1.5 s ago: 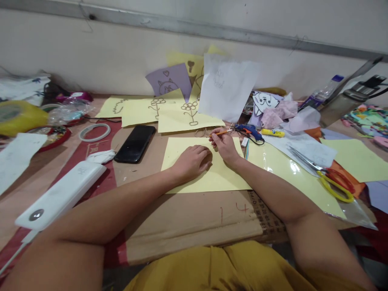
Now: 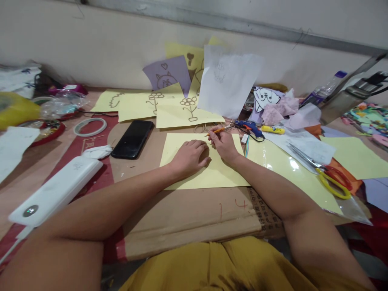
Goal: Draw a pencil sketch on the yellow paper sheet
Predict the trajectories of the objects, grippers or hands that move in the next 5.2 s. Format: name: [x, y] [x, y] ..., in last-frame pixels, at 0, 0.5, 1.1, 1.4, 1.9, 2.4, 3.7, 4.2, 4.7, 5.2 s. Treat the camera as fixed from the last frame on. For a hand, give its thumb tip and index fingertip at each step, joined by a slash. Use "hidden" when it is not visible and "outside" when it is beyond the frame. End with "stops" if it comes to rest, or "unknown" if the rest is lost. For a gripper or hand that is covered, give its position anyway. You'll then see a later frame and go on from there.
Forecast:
orange pencil: [218, 132] [222, 128] [225, 125] [222, 126] [223, 126] [225, 125] [221, 130] [219, 136] stops
left hand: [209, 158]/[209, 150] [201, 146]/[204, 142] [224, 189]/[216, 168] [221, 189]/[221, 161] [222, 174]/[223, 171] [221, 198]/[217, 202] [214, 167]/[205, 172] [207, 159]/[208, 155] [206, 155]/[203, 150] [207, 156]/[201, 142]
right hand: [209, 131]/[209, 135] [212, 128]/[213, 131] [214, 122]/[216, 127] [213, 127]/[213, 130] [213, 127]/[213, 130] [215, 125]/[215, 129] [212, 131]/[212, 132] [210, 134]/[210, 135] stops

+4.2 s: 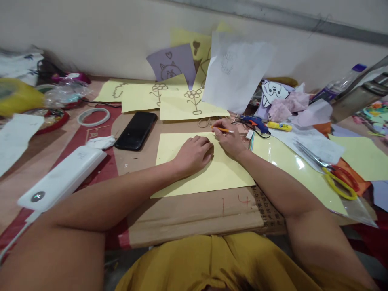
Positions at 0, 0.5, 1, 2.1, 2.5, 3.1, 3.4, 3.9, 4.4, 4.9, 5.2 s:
left hand: [211, 154]/[212, 149] [210, 149]/[207, 144] [211, 150]/[205, 136] [207, 148]/[204, 132] stops

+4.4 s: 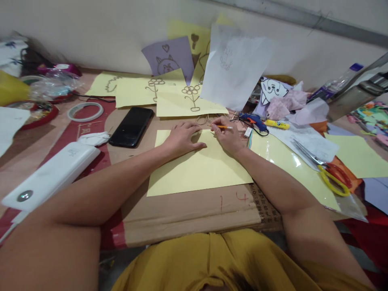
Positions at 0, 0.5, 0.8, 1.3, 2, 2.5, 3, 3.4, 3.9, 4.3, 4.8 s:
orange pencil: [222, 127] [222, 127] [222, 127] [216, 132] [213, 134] [213, 134] [212, 135] stops
left hand: [205, 146]/[202, 130] [206, 146]/[203, 130] [205, 146]/[202, 130] [205, 145]/[202, 128] [199, 151]/[201, 127] [200, 149]/[202, 128] stops
right hand: [212, 125]/[213, 127] [212, 125]/[213, 128] [211, 127]/[212, 130] [207, 133]/[207, 135] [204, 135]/[206, 137] [204, 135]/[207, 138] [203, 136]/[205, 138] stops

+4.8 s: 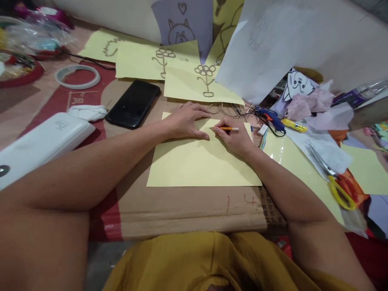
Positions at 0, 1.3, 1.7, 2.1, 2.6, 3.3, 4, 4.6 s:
right hand: [213, 129]/[216, 132] [215, 127]/[217, 131] [214, 127]/[218, 130] [216, 128]/[221, 133] [218, 129]/[224, 135] [213, 130]/[217, 134] stops

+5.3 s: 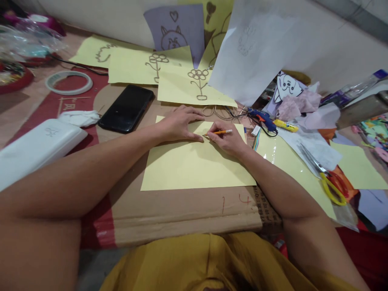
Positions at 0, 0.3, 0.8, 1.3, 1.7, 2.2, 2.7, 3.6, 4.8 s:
orange pencil: [218, 133] [218, 133] [219, 133] [221, 132] [222, 131] [224, 129] [225, 124] stops
blank yellow paper sheet: [199, 154] [199, 154] [199, 154] [199, 154] [199, 154] [199, 154] [201, 148] stops
left hand: [204, 142]/[206, 119] [204, 142]/[207, 120] [203, 142]/[207, 120] [204, 142]/[207, 120] [204, 142]/[208, 120] [203, 142]/[207, 120] [202, 139]/[203, 120] [204, 138]/[201, 127] [204, 139]/[201, 127]
right hand: [207, 134]/[211, 137] [207, 134]/[211, 138] [208, 134]/[213, 138] [211, 133]/[216, 138] [212, 131]/[217, 136] [213, 128]/[217, 134] [214, 124]/[216, 127] [216, 124]/[218, 129] [217, 123]/[219, 128]

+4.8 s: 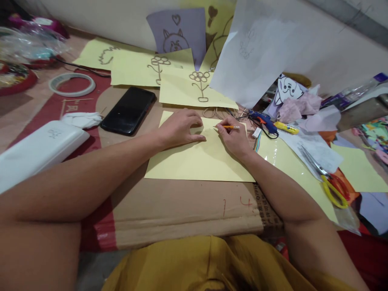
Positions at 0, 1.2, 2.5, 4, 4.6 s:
orange pencil: [226, 127] [226, 128] [220, 132] stops
right hand: [218, 125]/[220, 130] [217, 126]/[219, 130] [211, 131]/[212, 134] stops

